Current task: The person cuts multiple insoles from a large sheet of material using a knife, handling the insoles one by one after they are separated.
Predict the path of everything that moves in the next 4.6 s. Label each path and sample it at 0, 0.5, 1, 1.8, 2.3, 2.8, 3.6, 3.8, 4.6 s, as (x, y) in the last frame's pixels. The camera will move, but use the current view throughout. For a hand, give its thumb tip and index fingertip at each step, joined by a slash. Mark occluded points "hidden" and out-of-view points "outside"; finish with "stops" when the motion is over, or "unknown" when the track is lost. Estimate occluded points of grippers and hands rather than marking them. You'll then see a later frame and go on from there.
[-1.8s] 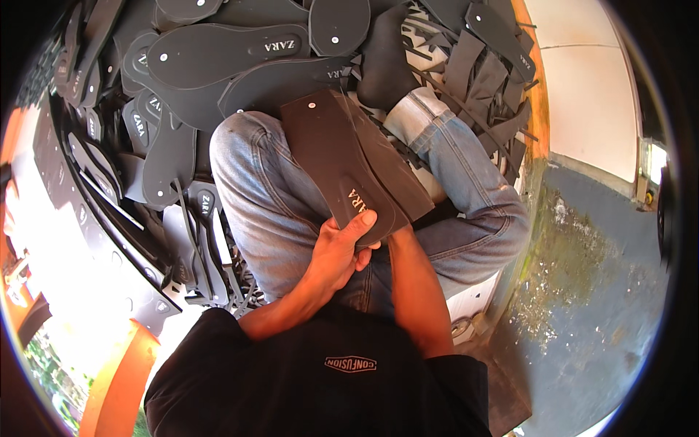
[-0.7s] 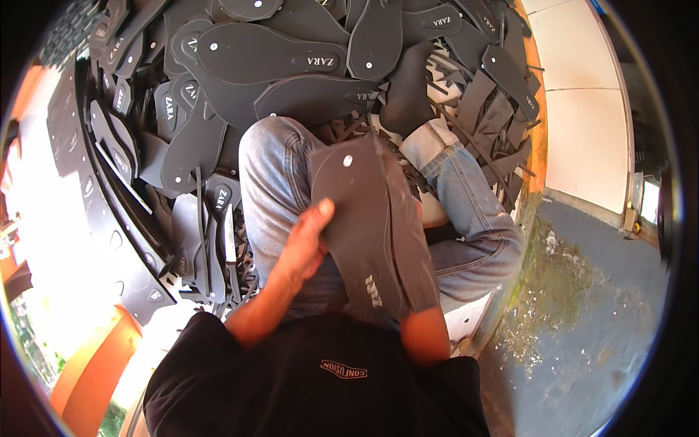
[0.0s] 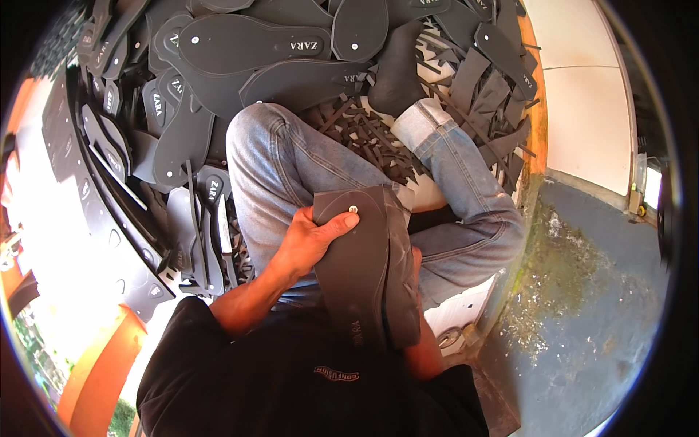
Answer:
black ZARA insole: (352, 265) (349, 239) (343, 257) (364, 259) (381, 147) (377, 173) (338, 228) (331, 254) (346, 265)
long cutting knife: (386, 205) (434, 162) (404, 241) (442, 161) (495, 209) (437, 241) (411, 233) (397, 236) (441, 169)
black offcut strip: (402, 273) (453, 264) (466, 256) stops
left hand: (355, 218)/(358, 216) (361, 186)/(362, 185) (369, 184)/(359, 194) (387, 218)/(385, 217) (421, 188)/(423, 196) (416, 207)/(419, 217) (308, 157)/(321, 166) (336, 172)/(337, 179) (378, 198)/(378, 209)
right hand: (382, 222)/(389, 218) (396, 191)/(392, 203) (397, 243)/(407, 258) (422, 192)/(413, 206) (452, 210)/(441, 225) (429, 252)/(432, 269) (382, 261)/(385, 267) (381, 249)/(392, 260) (406, 199)/(403, 208)

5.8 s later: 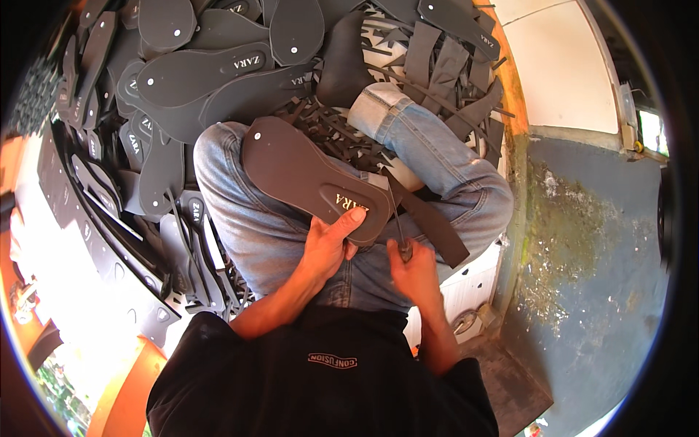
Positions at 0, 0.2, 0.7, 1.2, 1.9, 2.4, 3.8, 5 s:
black ZARA insole: (313, 178) (312, 186) outside outside outside stops
long cutting knife: (400, 232) (382, 204) (387, 186) (374, 171) (359, 163) (339, 153) (336, 151) (350, 154)
black-handled knife: (215, 255) (215, 255) (215, 255) (215, 255) (197, 232) (297, 157) (341, 153) (343, 143)
left hand: (360, 207)/(364, 207) (355, 221)/(358, 218) outside (221, 285)/(218, 287) (215, 265)/(213, 264) (263, 203)/(273, 205) (286, 191)/(291, 192) (292, 169)/(283, 154)
right hand: (391, 243)/(400, 256) (375, 221)/(380, 217) (376, 203)/(388, 213) (361, 190)/(371, 193) (353, 187)/(345, 185) (350, 180)/(354, 184) (362, 173)/(361, 180) (368, 164)/(358, 181)

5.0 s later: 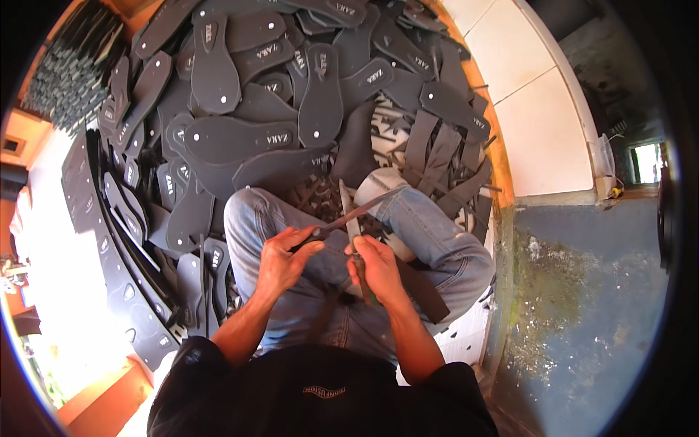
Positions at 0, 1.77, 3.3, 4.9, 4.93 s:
long cutting knife: (353, 227) (382, 217) (389, 235) (470, 236) (460, 242)
black-handled knife: (347, 217) (210, 255) hidden hidden hidden
large black sheet of insole outlines: (105, 260) (105, 260) (169, 249) (304, 200) (308, 198)
left hand: (305, 235)/(298, 222) (208, 286)/(201, 281) (272, 272)/(283, 262) (338, 236)/(341, 231) (335, 239)/(340, 235)
right hand: (367, 237)/(358, 250) (385, 233)/(375, 243) (379, 240)/(371, 237) (446, 251)/(443, 247) (431, 259)/(430, 255)

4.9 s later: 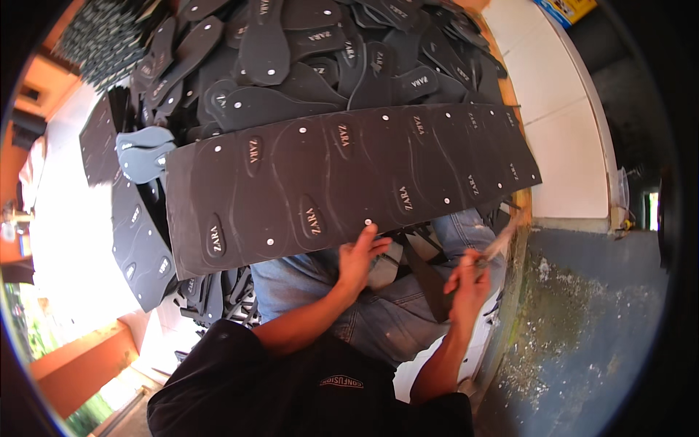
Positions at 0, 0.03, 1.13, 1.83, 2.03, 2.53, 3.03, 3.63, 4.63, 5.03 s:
long cutting knife: (494, 247) (483, 251) (362, 272) (360, 279) (360, 284) (389, 269) (377, 275) (372, 263) (355, 181) (350, 164)
large black sheet of insole outlines: (349, 180) (353, 180) (336, 192) (341, 191) (349, 186) (317, 190) (332, 195) (329, 194) (324, 194) (319, 194)
left hand: (368, 226)/(370, 223) (364, 229)/(368, 227) (319, 227)/(326, 252) (317, 231)/(325, 245) (312, 232)/(320, 245) (224, 240)/(236, 238) (355, 225)/(356, 235) (355, 226)/(356, 238) (353, 227)/(351, 248) (353, 226)/(354, 247)
right hand: (469, 257)/(467, 254) (454, 263)/(453, 260) (357, 296)/(355, 291) (357, 297)/(355, 293) (356, 297)/(355, 293) (365, 294)/(366, 291) (370, 296)/(370, 292) (363, 281)/(365, 280) (358, 233)/(361, 221) (349, 215)/(352, 206)

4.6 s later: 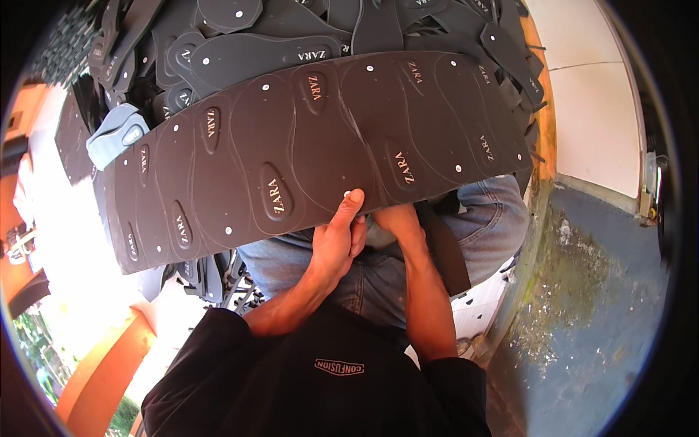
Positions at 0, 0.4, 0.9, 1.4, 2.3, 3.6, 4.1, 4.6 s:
long cutting knife: (355, 126) (346, 105) (343, 76) (312, 72) (460, 208) (399, 273) (400, 266) (394, 251)
large black sheet of insole outlines: (317, 151) (310, 151) (298, 152) (199, 201) (123, 247) stops
small black sheet section: hidden hidden hidden (434, 126) (434, 126) (401, 171) stops
left hand: (357, 189)/(357, 213) (358, 189)/(360, 212) (358, 186)/(362, 216) (312, 290)/(311, 311) (225, 233)/(250, 236) (338, 206)/(349, 209) (344, 206)/(353, 221) (348, 208)/(353, 227)
right hand: (363, 187)/(366, 172) (351, 167)/(353, 155) (344, 150)/(345, 142) (292, 122)/(289, 123) (419, 227)/(418, 222) (398, 301)/(394, 298) (395, 291)/(394, 292) (394, 274)/(398, 276)

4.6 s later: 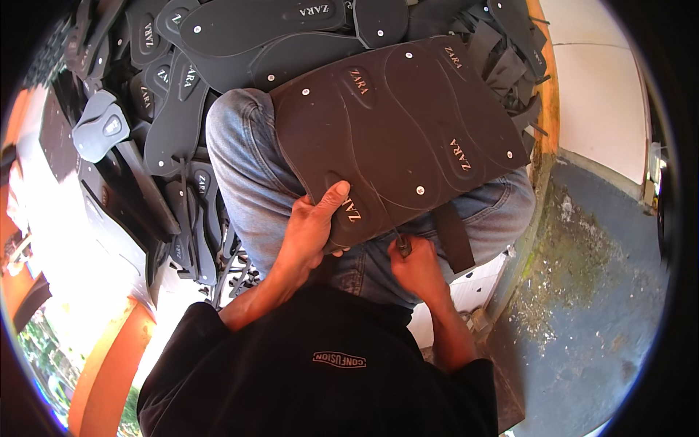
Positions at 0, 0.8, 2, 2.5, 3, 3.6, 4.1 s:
long cutting knife: (393, 224) (361, 160) (349, 100) (325, 73) (468, 131) (451, 195) (439, 188)
small black sheet section: (399, 137) (397, 132) (399, 129) (439, 93) stops
black ZARA insole: hidden hidden hidden (309, 181) (289, 203) (379, 122) (367, 121)
left hand: (344, 180)/(350, 200) (351, 178)/(357, 199) (363, 178)/(371, 207) (316, 211)/(326, 223) (222, 211)/(256, 226) (415, 128)/(423, 148) (402, 130)/(409, 150)
right hand: (394, 248)/(398, 251) (359, 213)/(365, 191) (361, 154)/(368, 142) (349, 110)/(360, 102) (391, 141)/(382, 142) (442, 210)/(446, 232) (432, 205)/(435, 220)

